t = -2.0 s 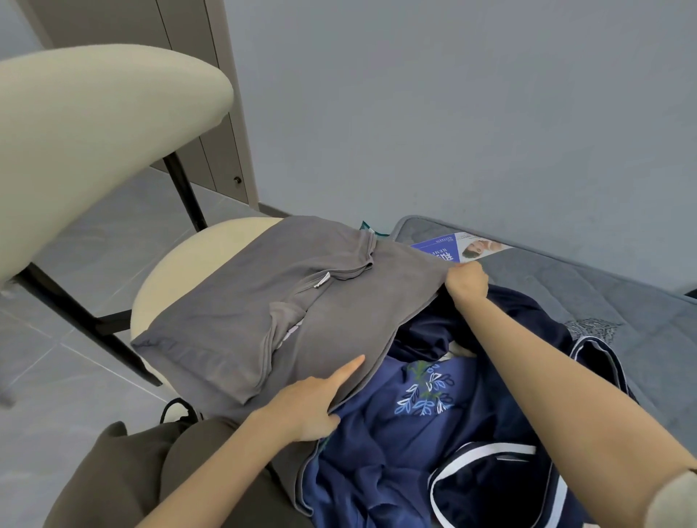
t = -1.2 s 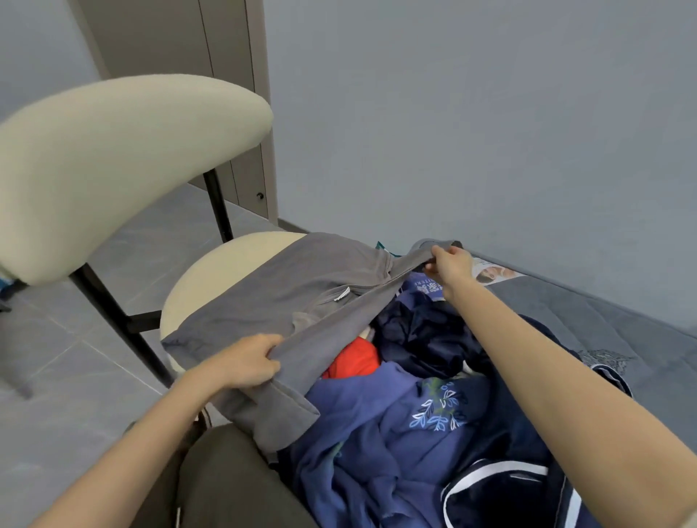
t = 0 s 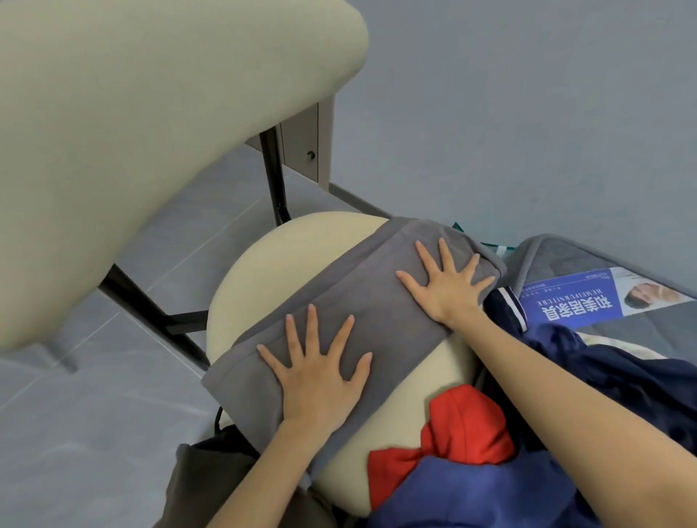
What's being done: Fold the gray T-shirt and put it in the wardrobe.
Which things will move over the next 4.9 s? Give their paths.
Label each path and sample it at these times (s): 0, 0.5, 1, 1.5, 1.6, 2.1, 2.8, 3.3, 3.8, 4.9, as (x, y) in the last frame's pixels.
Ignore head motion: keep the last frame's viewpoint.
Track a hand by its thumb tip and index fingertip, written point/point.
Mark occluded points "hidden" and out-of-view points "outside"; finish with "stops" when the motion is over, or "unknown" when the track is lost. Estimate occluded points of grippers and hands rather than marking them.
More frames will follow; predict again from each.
gray T-shirt: (354, 321) (356, 327) (342, 327) (334, 329) (332, 327) (333, 326) (335, 322) (352, 324) (349, 332) (325, 338)
left hand: (367, 354)/(348, 313) (324, 333)/(304, 297) (392, 334)/(371, 293) (434, 316)/(422, 277) (434, 315)/(421, 277) (433, 316)/(418, 279) (430, 317)/(415, 283) (382, 306)/(396, 285) (288, 347)/(284, 315) (266, 412)/(291, 385)
right hand: (400, 271)/(418, 244) (396, 314)/(410, 280) (452, 292)/(437, 283) (500, 273)/(494, 264) (499, 271)/(494, 268) (496, 272)/(498, 262) (519, 257)/(521, 251) (464, 292)/(466, 262) (362, 375)/(381, 331) (382, 405)/(366, 395)

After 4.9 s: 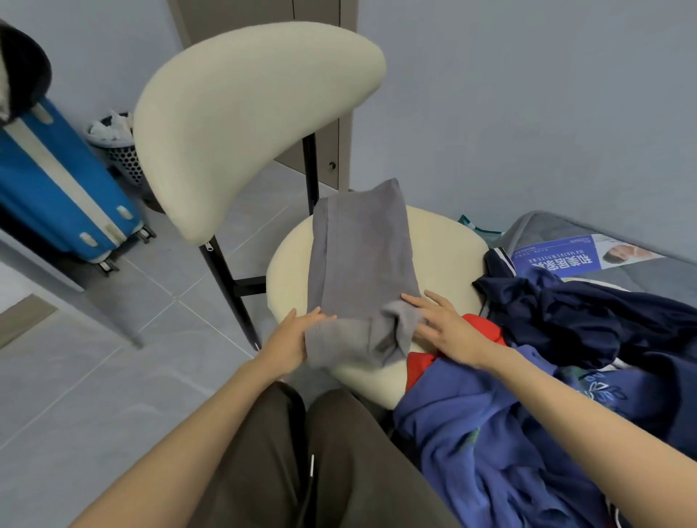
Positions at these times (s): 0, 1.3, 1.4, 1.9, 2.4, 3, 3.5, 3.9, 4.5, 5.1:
gray T-shirt: (362, 278) (365, 288) (365, 285) (360, 258) (358, 273) (356, 299) (295, 343) (120, 439) outside hidden
left hand: (320, 332)/(337, 315) (314, 271)/(323, 284) (311, 256)/(319, 277) (302, 208)/(307, 221) (339, 242)/(328, 222) (319, 269)/(306, 269) (230, 312)/(222, 303) (1, 420)/outside outside unknown
right hand: (407, 321)/(394, 319) (402, 265)/(412, 283) (409, 249)/(416, 265) (393, 194)/(394, 199) (365, 240)/(371, 219) (373, 267)/(405, 241) (313, 289)/(340, 247) (112, 370)/(162, 307) outside unknown

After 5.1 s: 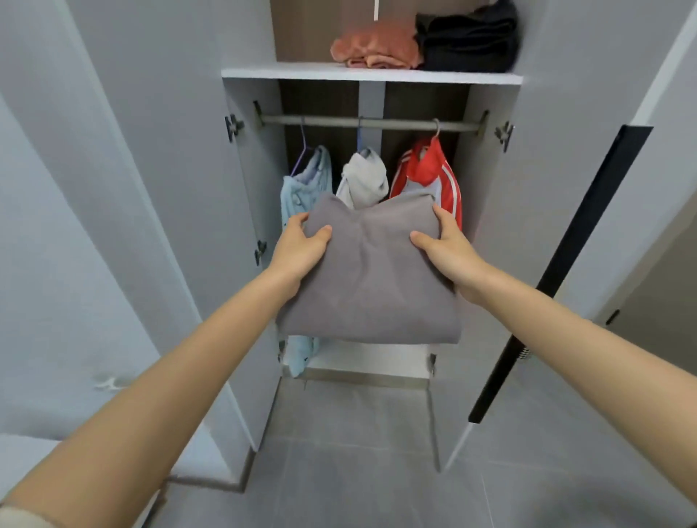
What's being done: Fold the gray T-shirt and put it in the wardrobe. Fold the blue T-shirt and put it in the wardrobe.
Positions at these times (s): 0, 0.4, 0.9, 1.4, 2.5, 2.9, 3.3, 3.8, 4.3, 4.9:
gray T-shirt: (370, 274) (360, 124) (335, 30) (292, 39) (295, 53) (293, 50) (290, 47) (281, 33) stops
left hand: (329, 221)/(313, 211) (313, 73)/(312, 72) outside (265, 13)/(259, 7) (285, 47)/(288, 49) (283, 50)/(287, 54) (279, 44)/(280, 50) (280, 13)/(281, 2) (307, 56)/(310, 41) (362, 148)/(376, 133)
right hand: (411, 228)/(431, 199) (399, 74)/(420, 49) outside (317, 12)/outside (305, 42)/(302, 45) (300, 56)/(302, 52) (305, 49)/(306, 50) (316, 22)/(309, 21) (357, 75)/(348, 70) (408, 172)/(402, 164)

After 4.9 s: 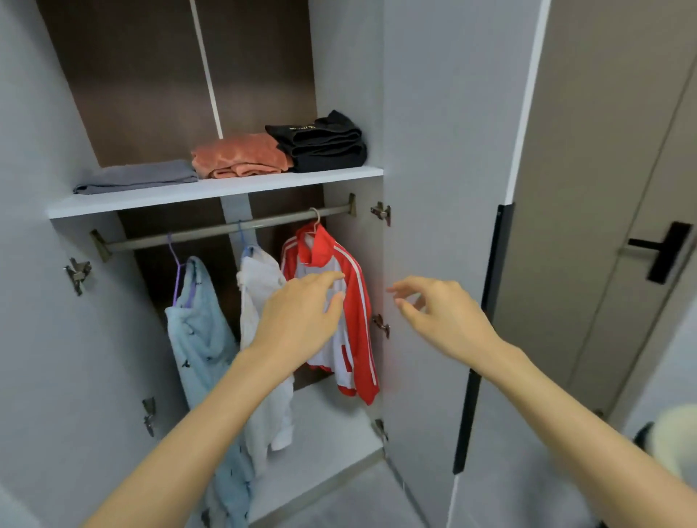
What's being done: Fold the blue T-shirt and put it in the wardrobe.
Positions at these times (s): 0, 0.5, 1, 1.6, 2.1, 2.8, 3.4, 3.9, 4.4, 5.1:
left hand: (342, 287)/(344, 265) (634, 445)/(641, 416) outside outside outside outside outside outside outside outside
right hand: (400, 298)/(385, 290) outside outside outside outside outside outside outside outside outside

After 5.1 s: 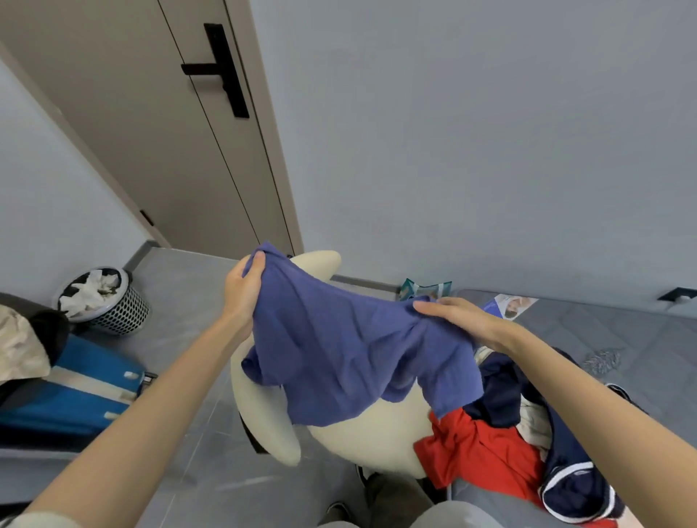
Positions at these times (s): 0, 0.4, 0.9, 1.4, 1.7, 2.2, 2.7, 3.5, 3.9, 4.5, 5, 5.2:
blue T-shirt with embroidered flowers: (348, 343) (367, 324) (381, 237) (382, 337) (381, 379) (389, 396) (424, 418) (407, 405) (400, 407) (421, 417) (427, 404) (426, 404)
left hand: (264, 249)/(275, 253) (286, 241)/(296, 256) (279, 176)/(294, 184) (367, 327)/(373, 339) (387, 410)/(384, 410) (366, 451)/(362, 424) (421, 486)/(406, 450) (351, 447)/(334, 442) (347, 460)/(342, 459) (391, 466)/(388, 454) (360, 450)/(364, 438) (363, 439)/(372, 426)
right hand: (413, 314)/(417, 324) (454, 277)/(447, 284) (476, 178)/(467, 174) (474, 313)/(477, 324) (437, 393)/(443, 397) (448, 401)/(452, 391) (486, 422)/(496, 405) (351, 434)/(338, 428) (333, 427)/(330, 426) (366, 399)/(359, 404) (403, 422)/(400, 424) (401, 448)/(400, 432)

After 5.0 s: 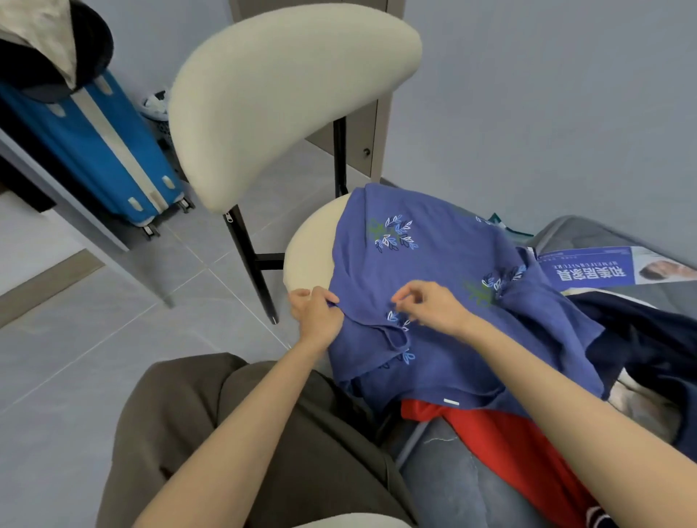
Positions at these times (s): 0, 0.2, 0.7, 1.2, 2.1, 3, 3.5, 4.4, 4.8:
blue T-shirt with embroidered flowers: (449, 299) (448, 299) (450, 296) (443, 306) (453, 299) (444, 321) (436, 318) (429, 307) (425, 315)
left hand: (325, 310)/(339, 303) (336, 303)/(356, 293) (375, 260)/(379, 251) (480, 277)/(495, 268) (480, 335)/(494, 316) (399, 420)/(407, 366) (402, 436)/(386, 393) (369, 383)/(375, 334) (312, 419)/(334, 403)
right hand: (400, 305)/(395, 305) (380, 338)/(390, 321) (424, 308)/(423, 292) (557, 323)/(579, 314) (549, 393)/(565, 349) (493, 439)/(511, 432) (527, 469)/(513, 418) (522, 363)/(534, 363) (498, 376)/(509, 372)

